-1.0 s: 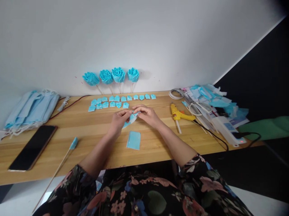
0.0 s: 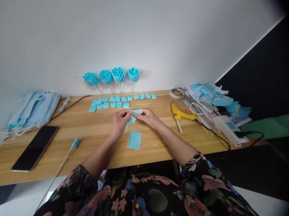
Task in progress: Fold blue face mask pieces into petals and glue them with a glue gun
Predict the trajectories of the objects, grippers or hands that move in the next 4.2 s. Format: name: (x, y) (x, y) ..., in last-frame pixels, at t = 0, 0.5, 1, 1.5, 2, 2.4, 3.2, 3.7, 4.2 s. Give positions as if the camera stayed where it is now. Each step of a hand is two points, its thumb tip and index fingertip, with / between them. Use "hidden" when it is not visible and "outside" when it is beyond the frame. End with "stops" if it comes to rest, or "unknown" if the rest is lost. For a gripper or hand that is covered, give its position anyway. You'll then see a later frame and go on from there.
folded blue and white mask piece: (135, 114) (137, 110) (133, 108) (134, 109) (136, 108) (137, 109) (134, 110) (135, 110) (139, 116)
left hand: (133, 111)/(132, 116) (135, 112)/(135, 117) (132, 111)/(133, 116) (134, 111)/(134, 117) (134, 112)/(134, 118) (134, 111)/(133, 118) (134, 112)/(132, 118) (135, 112)/(134, 116) (139, 117)/(135, 120)
right hand: (134, 115)/(135, 117) (137, 111)/(142, 115) (136, 112)/(137, 112) (137, 111)/(138, 113) (136, 111)/(138, 113) (138, 109)/(141, 113) (136, 111)/(139, 114) (136, 111)/(140, 114) (141, 105)/(142, 109)

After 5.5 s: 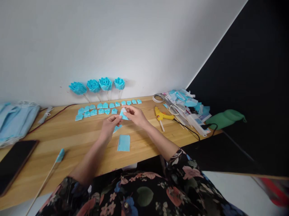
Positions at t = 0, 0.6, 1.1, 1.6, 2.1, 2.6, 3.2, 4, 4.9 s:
folded blue and white mask piece: (124, 114) (123, 113) (118, 111) (117, 110) (117, 112) (118, 112) (117, 111) (113, 108) (112, 108)
yellow hot glue gun: (160, 115) (160, 115) (158, 112) (139, 101) (133, 108) (133, 109) (133, 109) stops
left hand: (123, 117)/(121, 119) (120, 116)/(119, 119) (116, 113)/(115, 117) (114, 112)/(114, 116) (115, 113)/(115, 117) (115, 113)/(115, 118) (115, 112)/(114, 117) (111, 110)/(110, 114) (110, 110)/(110, 114)
right hand: (124, 114)/(121, 107) (167, 115)/(162, 109) (163, 114)/(160, 109) (138, 105)/(133, 105) (135, 111)/(131, 115) (133, 111)/(131, 117) (132, 113)/(130, 117) (133, 113)/(131, 117) (132, 115)/(133, 120)

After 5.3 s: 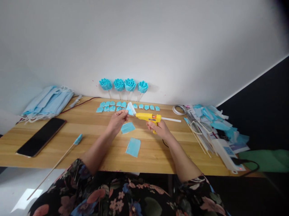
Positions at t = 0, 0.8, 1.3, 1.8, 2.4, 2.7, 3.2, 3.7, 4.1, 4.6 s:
folded blue and white mask piece: (131, 109) (134, 113) (136, 115) (137, 116) (137, 116) (134, 112) (134, 112) (134, 111) (135, 112) (133, 111)
yellow hot glue gun: (149, 118) (155, 114) (155, 114) (154, 114) (154, 114) (158, 112) (154, 114) stops
left hand: (129, 111)/(128, 114) (131, 113)/(130, 117) (134, 115)/(131, 120) (134, 115)/(131, 120) (134, 116)/(132, 120) (131, 113)/(129, 117) stops
right hand: (148, 122)/(148, 127) (154, 116)/(149, 121) (154, 116)/(150, 122) (153, 116)/(150, 122) (152, 116)/(151, 123) (156, 115)/(152, 119) (153, 117)/(150, 122) stops

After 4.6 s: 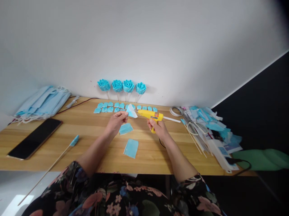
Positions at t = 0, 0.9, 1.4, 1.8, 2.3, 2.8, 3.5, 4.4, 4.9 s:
yellow hot glue gun: (151, 116) (151, 116) (150, 116) (150, 116) (150, 116) (149, 117) (176, 132) stops
left hand: (128, 113)/(127, 117) (125, 109)/(123, 113) (125, 110)/(123, 113) (125, 110)/(124, 113) (125, 110)/(123, 114) (124, 111)/(121, 115) (127, 113)/(123, 116) stops
right hand: (149, 119)/(148, 125) (150, 119)/(147, 124) (149, 119)/(148, 125) (148, 120)/(149, 127) (149, 119)/(149, 126) (145, 120)/(146, 119) (181, 133)/(181, 124) (204, 108)/(195, 122) (143, 114)/(139, 109)

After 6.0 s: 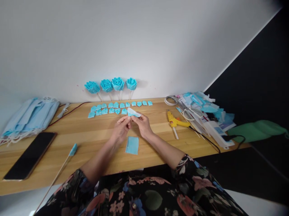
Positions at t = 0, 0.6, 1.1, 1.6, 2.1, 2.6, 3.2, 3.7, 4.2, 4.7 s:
right hand: (131, 116)/(132, 117) (132, 117)/(132, 111) (133, 115)/(135, 117) (132, 117)/(133, 115) (133, 115)/(136, 118) (130, 118)/(134, 121) (133, 116)/(135, 118) stops

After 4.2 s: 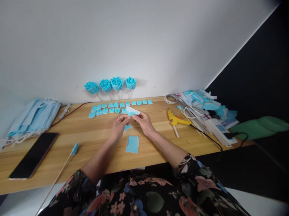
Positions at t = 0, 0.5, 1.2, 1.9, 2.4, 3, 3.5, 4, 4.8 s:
yellow hot glue gun: (173, 119) (173, 119) (173, 119) (173, 119) (173, 119) (175, 113) (159, 101) (148, 112) (147, 113)
left hand: (131, 117)/(130, 120) (131, 118)/(129, 122) (130, 116)/(129, 119) (127, 114)/(127, 116) (127, 114)/(126, 115) (127, 114)/(128, 116) (127, 114)/(127, 117) stops
right hand: (132, 115)/(133, 116) (132, 115)/(134, 116) (132, 116)/(133, 117) (142, 107)/(138, 107) (178, 117)/(175, 114) (176, 117)/(174, 111) (155, 109)/(152, 108) (151, 115)/(145, 121) (150, 116)/(146, 121)

